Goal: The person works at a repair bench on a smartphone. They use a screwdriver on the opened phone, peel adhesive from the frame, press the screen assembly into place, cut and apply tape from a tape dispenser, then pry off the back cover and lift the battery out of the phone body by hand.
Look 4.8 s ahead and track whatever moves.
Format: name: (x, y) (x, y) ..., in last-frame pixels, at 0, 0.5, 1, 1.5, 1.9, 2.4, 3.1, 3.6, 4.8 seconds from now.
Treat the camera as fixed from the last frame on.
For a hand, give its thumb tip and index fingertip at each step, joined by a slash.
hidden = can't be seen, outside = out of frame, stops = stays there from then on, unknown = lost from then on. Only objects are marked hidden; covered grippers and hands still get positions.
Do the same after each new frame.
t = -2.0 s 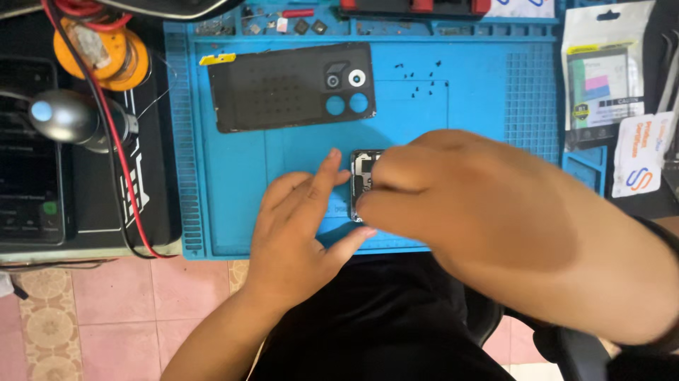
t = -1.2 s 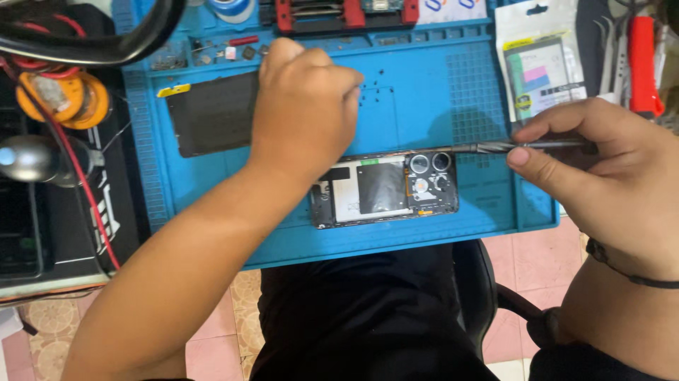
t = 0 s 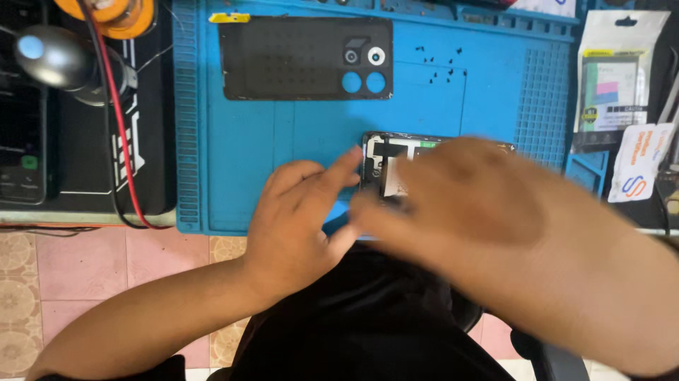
smartphone with back cover removed: (408, 159) (417, 164) (418, 173) (432, 175) (432, 175) (423, 169) (411, 161) (418, 160) (435, 176)
gray precision screwdriver: (424, 195) (422, 195) (420, 195) (568, 133) (534, 163) (397, 200) hidden hidden (523, 185)
left hand: (364, 221)/(357, 151) (367, 223)/(362, 185) (374, 210)/(369, 188) (433, 82)/(424, 75) (371, 170)/(355, 163) (368, 216)/(342, 140) (356, 213)/(340, 142) (364, 216)/(342, 147) (432, 103)/(404, 97)
right hand: (457, 235)/(375, 191) (439, 223)/(374, 176) (449, 220)/(429, 196) (574, 142)/(596, 123) (530, 176)/(554, 154) (420, 217)/(431, 199) (426, 240)/(350, 184) (433, 244)/(389, 208) (525, 191)/(533, 179)

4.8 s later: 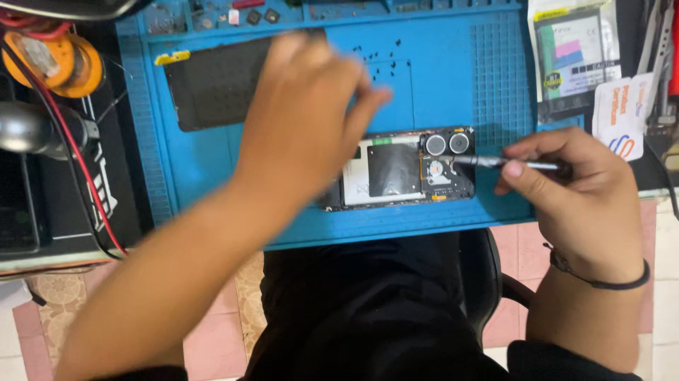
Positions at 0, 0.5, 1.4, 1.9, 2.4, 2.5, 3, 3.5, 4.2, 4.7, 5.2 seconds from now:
smartphone with back cover removed: (398, 169) (398, 169) (390, 178) (388, 183) (388, 184) (388, 182) (401, 171) (408, 173) (403, 172) (395, 175) (396, 174)
gray precision screwdriver: (499, 163) (560, 145) (532, 160) (543, 153) (544, 151) (541, 150) (536, 140) (531, 126) stops
left hand: (382, 98)/(354, 97) (349, 86)/(337, 84) (337, 225)/(295, 148) (337, 230)/(298, 159) (338, 231)/(299, 160) (340, 229)/(301, 158) (346, 219)/(315, 147) (346, 216)/(304, 132) (335, 162)/(377, 98) (331, 150)/(364, 93) (369, 42)/outside
right hand: (505, 168)/(513, 154) (573, 149)/(586, 148) (531, 174)/(548, 173) (553, 181)/(561, 169) (560, 191)/(561, 169) (555, 193)/(558, 173) (534, 180)/(557, 159) (430, 219)/(420, 120) (434, 222)/(423, 130) (427, 221)/(417, 132) (425, 221)/(412, 132)

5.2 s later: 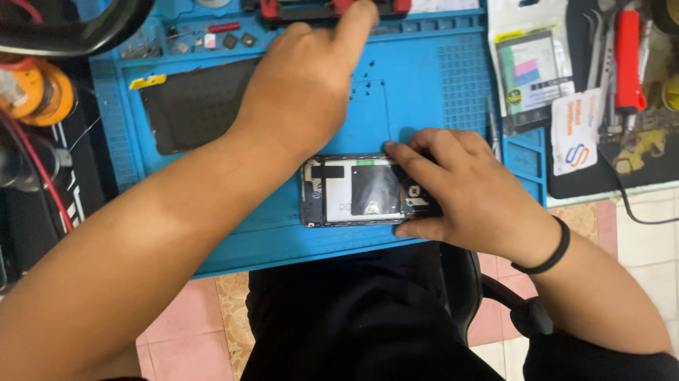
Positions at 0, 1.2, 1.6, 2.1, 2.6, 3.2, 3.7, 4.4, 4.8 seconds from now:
smartphone with back cover removed: (373, 189) (293, 210) (284, 166) (294, 189) (292, 186) (286, 184) (286, 182) (268, 186) (266, 189)
small yellow SIM ejector tool: hidden outside outside outside outside outside outside (447, 148) (430, 174)
left hand: (341, 66)/(364, 17) (298, 236)/(293, 198) (286, 178)/(266, 132) (307, 203)/(295, 176) (302, 204)/(293, 191) (296, 200)/(291, 185) (295, 199)/(286, 183) (275, 200)/(238, 135) (282, 205)/(228, 136)
right hand: (403, 234)/(386, 150) (358, 239)/(312, 227) (437, 122)/(417, 113) (444, 48)/(449, 29) outside outside outside (456, 171)/(426, 139) (424, 195)/(433, 149)

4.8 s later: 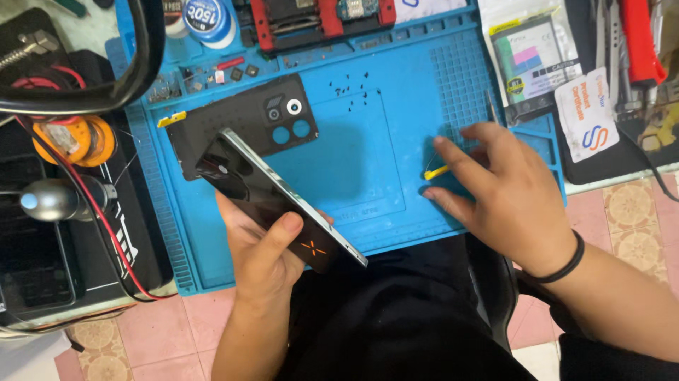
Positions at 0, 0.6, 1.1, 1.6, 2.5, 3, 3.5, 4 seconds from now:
smartphone with back cover removed: (281, 201) (302, 193) (317, 194) (325, 201) (306, 188) (289, 193) (291, 190) (294, 187)
small yellow SIM ejector tool: (436, 173) (432, 227) (419, 231) (407, 245) (441, 203) hidden hidden hidden
left hand: (296, 215)/(245, 157) (328, 207)/(265, 148) (346, 211)/(281, 143) (354, 220)/(292, 144) (337, 205)/(270, 147) (313, 199)/(251, 160) (324, 198)/(253, 166) (330, 191)/(255, 163)
right hand: (436, 194)/(438, 147) (434, 228)/(431, 211) (411, 240)/(422, 224) (422, 266)/(419, 252) (452, 226)/(457, 217) outside (392, 214)/(377, 197) (378, 222)/(372, 211)

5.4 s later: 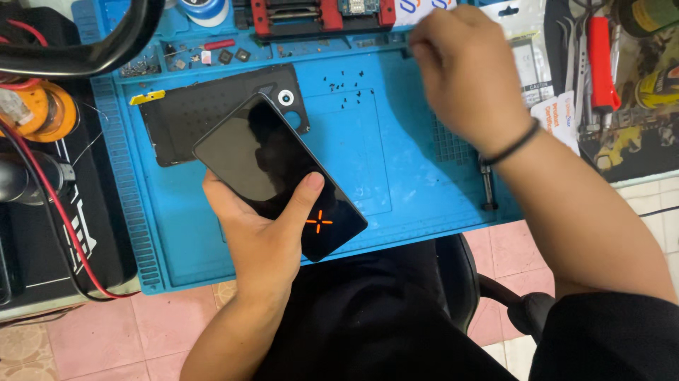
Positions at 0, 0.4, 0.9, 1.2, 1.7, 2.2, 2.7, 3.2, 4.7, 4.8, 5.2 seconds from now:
smartphone with back cover removed: (279, 177) (282, 178) (283, 179) (283, 179) (280, 183) (279, 191) (282, 189) (284, 181) (343, 183) (343, 182) (339, 168)
left hand: (314, 180)/(241, 150) (319, 184)/(240, 151) (318, 186)/(241, 149) (319, 187)/(243, 150) (319, 195)/(230, 144) (313, 207)/(237, 145) (319, 203)/(240, 141) (330, 195)/(249, 144) (339, 197)/(318, 156) (337, 197)/(319, 157) (336, 183)/(287, 111)
right hand: (423, 45)/(422, 46) (403, 74)/(397, 65) (407, 75)/(400, 66) (412, 78)/(406, 72) (402, 106)/(403, 94) (370, 248)/(352, 228) (372, 242)/(357, 224) (370, 234)/(366, 217) (384, 209)/(417, 131) (388, 209)/(414, 134) (384, 207)/(416, 157)

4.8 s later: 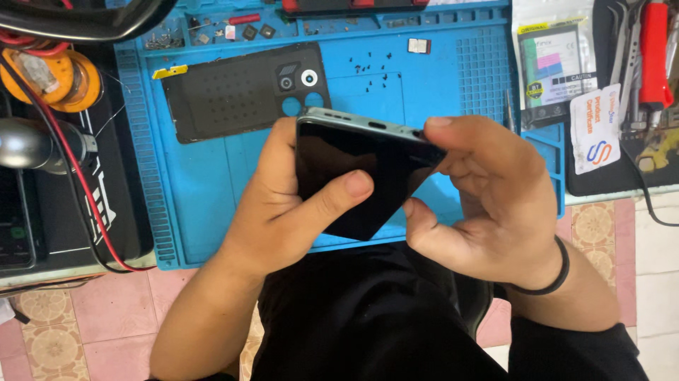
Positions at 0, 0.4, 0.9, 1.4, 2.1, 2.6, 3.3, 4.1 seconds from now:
smartphone with back cover removed: (364, 169) (361, 155) (347, 165) (364, 180) (378, 193) (361, 197) (357, 191) (291, 155)
left hand: (357, 184)/(340, 142) (357, 169)/(311, 90) (374, 206)/(303, 70) (381, 217)/(340, 93) (386, 228)/(420, 123) (387, 228)/(431, 128) (379, 236)/(447, 101) (343, 186)/(288, 133)
right hand: (408, 200)/(445, 121) (404, 199)/(443, 147) (389, 199)/(423, 155) (416, 215)/(434, 168) (445, 241)/(447, 192) (435, 237)/(421, 208) (432, 218)/(429, 167) (376, 227)/(388, 214)

